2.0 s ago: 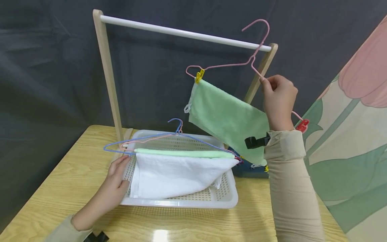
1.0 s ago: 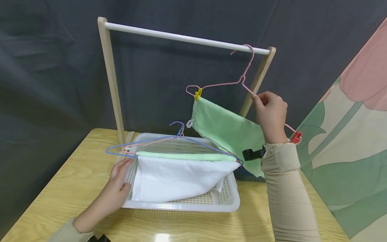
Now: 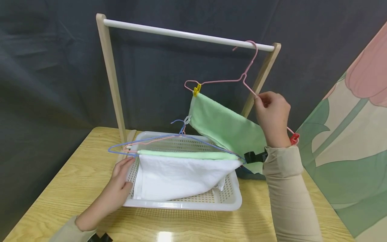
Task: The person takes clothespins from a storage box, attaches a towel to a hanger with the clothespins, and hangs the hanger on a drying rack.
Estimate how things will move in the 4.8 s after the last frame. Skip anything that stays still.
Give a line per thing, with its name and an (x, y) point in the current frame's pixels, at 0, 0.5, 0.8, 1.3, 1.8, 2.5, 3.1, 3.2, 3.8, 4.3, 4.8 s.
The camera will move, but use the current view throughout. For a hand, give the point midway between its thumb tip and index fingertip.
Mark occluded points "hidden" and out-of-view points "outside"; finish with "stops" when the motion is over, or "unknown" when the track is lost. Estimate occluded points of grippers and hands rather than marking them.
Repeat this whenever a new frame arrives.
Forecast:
right hand: (260, 96) (266, 101) (264, 112) (262, 132) (259, 149) (249, 154) (246, 158) stops

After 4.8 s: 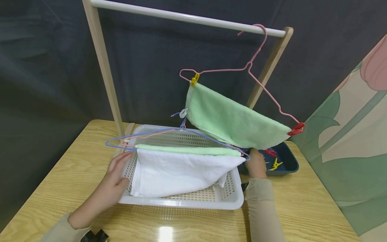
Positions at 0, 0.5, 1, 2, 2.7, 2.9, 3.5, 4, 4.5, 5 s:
red clothespin: hidden hidden hidden hidden hidden hidden hidden (255, 152) (256, 148) (261, 139)
left hand: (134, 165) (134, 164) (133, 165) (131, 144) (134, 137) (133, 138) (126, 139) (121, 138) (118, 138) (112, 135)
right hand: (251, 155) (253, 159) (254, 159) (252, 158) (253, 158) (253, 158) (255, 158) (260, 153) (260, 145) (269, 140)

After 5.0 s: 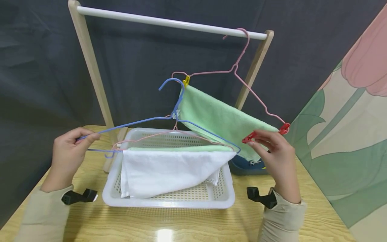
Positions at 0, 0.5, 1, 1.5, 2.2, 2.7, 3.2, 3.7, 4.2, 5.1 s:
red clothespin: (249, 138) (247, 139) (246, 145) (246, 146) (245, 147) (245, 147) (244, 147) (242, 144) stops
left hand: (103, 136) (96, 134) (86, 134) (83, 133) (86, 135) (87, 137) (88, 137) (92, 135) (96, 134) (97, 134)
right hand: (256, 139) (256, 143) (257, 149) (256, 151) (256, 151) (257, 151) (254, 151) (250, 147) (248, 144) (248, 149)

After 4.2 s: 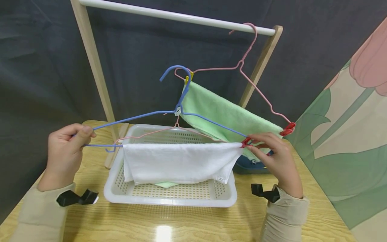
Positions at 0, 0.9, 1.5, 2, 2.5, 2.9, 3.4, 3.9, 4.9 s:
right hand: (253, 143) (251, 148) (251, 153) (255, 154) (254, 148) stops

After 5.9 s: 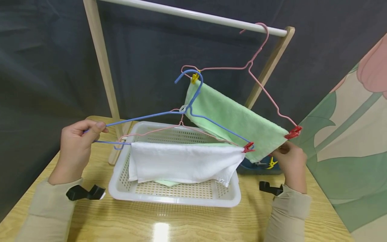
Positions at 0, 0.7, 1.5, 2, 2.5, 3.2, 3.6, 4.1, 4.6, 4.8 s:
blue hanger with white towel: (183, 155) (183, 155) (184, 155) (184, 155) (185, 155) (185, 156) (184, 156) (176, 161) (176, 171) (175, 173)
yellow clothespin: hidden (282, 155) (262, 147) (233, 140) (209, 135) (184, 133) (169, 136) (153, 138) (142, 142) (139, 143)
right hand: (278, 146) (289, 152) (270, 146) (241, 141) (215, 137) (192, 136) (177, 139) (161, 141) (149, 143) (147, 143)

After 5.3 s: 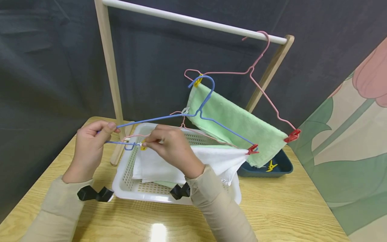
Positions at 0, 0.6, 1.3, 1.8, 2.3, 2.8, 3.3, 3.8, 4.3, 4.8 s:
blue hanger with white towel: (175, 173) (209, 159) (210, 158) (210, 158) (174, 167) (186, 159) (190, 158) (190, 158) (193, 158) (196, 158)
red clothespin: (253, 150) (252, 149) (253, 149) (253, 150) (253, 149) (253, 150) (253, 150) (255, 151) (261, 154) (268, 151)
right hand: (149, 144) (147, 144) (146, 143) (147, 142) (163, 139) (184, 131) (206, 121) (211, 121) (214, 123) (217, 119)

